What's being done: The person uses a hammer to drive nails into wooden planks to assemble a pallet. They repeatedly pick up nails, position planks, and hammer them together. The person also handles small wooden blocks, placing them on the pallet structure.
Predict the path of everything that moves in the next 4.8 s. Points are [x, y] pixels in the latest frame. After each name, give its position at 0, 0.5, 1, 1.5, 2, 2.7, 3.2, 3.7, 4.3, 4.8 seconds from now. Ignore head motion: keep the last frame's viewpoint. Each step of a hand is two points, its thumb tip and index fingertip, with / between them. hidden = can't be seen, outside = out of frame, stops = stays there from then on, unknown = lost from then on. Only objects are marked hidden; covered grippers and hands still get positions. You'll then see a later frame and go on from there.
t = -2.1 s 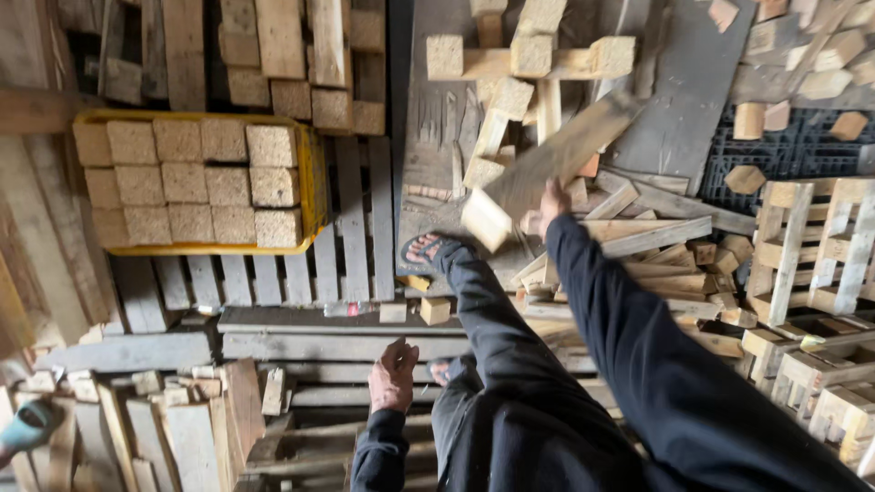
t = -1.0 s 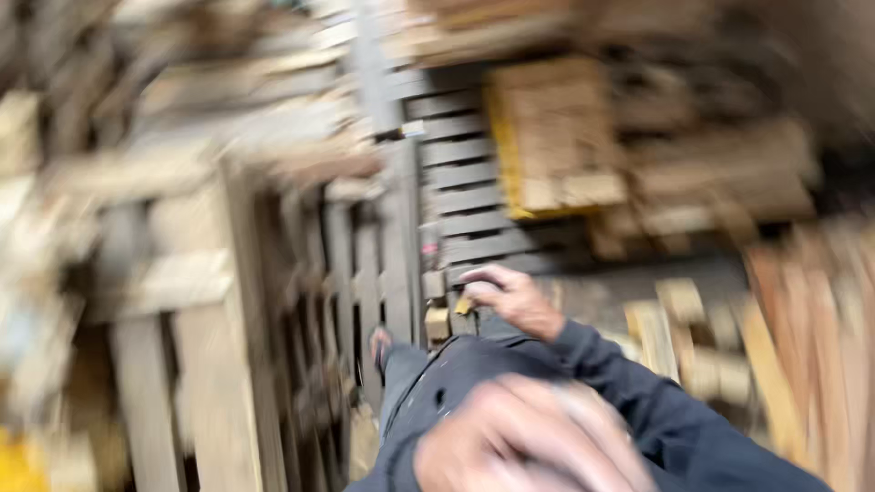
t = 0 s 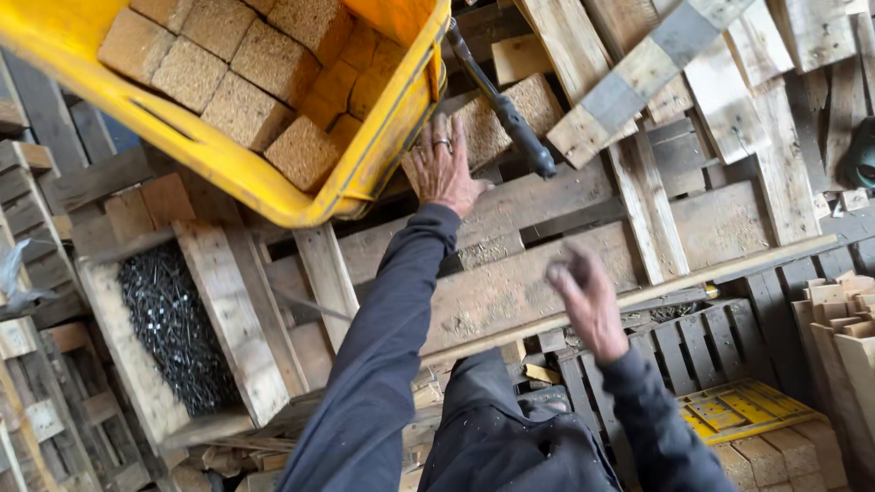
hammer with black handle: [500, 104] [501, 101] [664, 148] stops
pressed wood block: [532, 105] [532, 105] [532, 105] [517, 116] [528, 207] [604, 276] [607, 276] [640, 313] [674, 323] [735, 257]
pressed wood block: [479, 131] [479, 131] [479, 131] [476, 132] [481, 197] [486, 201] [537, 313] [534, 306] [526, 308] [526, 308]
pressed wood block: [427, 164] [427, 164] [427, 164] [420, 165] [413, 187] [411, 189] [421, 195] stops
left hand: [490, 188]/[453, 118] [500, 188]/[463, 125] [492, 199]/[462, 122] [484, 183]/[452, 98] [470, 245]/[472, 167] [479, 246]/[475, 175] [526, 350]/[535, 282] [534, 338]/[533, 259] [603, 269]/[591, 251] [616, 273]/[590, 241]
right hand: [552, 274]/[564, 245] [508, 165]/[519, 170] [554, 141]/[556, 87] [528, 147]/[491, 94] [514, 239]/[514, 181] [597, 316]/[625, 251] [596, 315]/[616, 249] [677, 318]/[641, 295] [718, 323]/[667, 314] [707, 273]/[769, 231]

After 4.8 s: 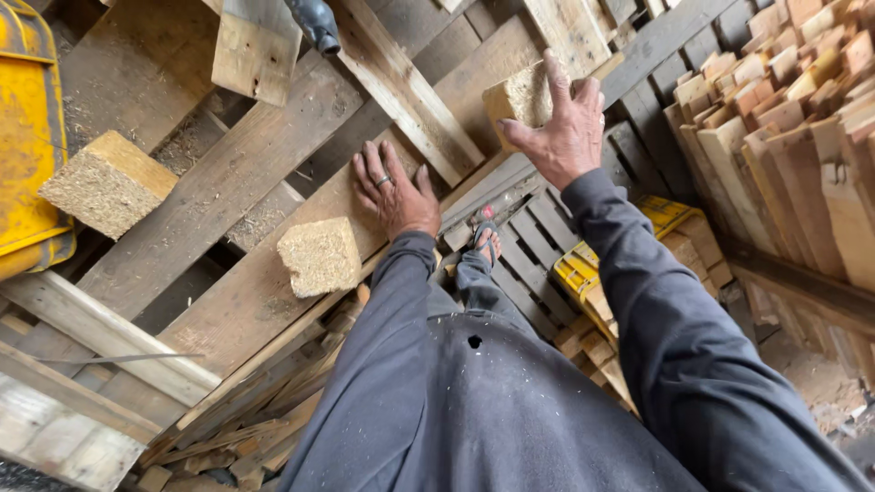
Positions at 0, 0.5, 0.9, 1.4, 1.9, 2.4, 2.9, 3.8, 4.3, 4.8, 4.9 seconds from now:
pressed wood block: [526, 102] [510, 80] [541, 76] [531, 91] stops
pressed wood block: [320, 256] [320, 256] [320, 256] [320, 256] [320, 235] [337, 220] [345, 218] [305, 186] [320, 194] [416, 182] [417, 181]
left hand: [423, 165]/[381, 139] [418, 170]/[375, 145] [423, 167]/[382, 139] [298, 257]/[274, 245] [282, 265]/[287, 241] [314, 233]/[299, 213] [317, 221]/[311, 197] [272, 183]/[276, 170] [330, 201]/[278, 169] [436, 206]/[386, 145] [441, 207]/[386, 140]
right hand: [506, 131]/[553, 55] [484, 121]/[525, 34] [502, 110]/[550, 37] [394, 261]/[391, 230] [361, 263]/[360, 242] [361, 261]/[373, 243] [364, 260]/[374, 241] [382, 296]/[374, 282] [431, 281]/[424, 268] [464, 284]/[458, 273] [462, 277]/[457, 266]

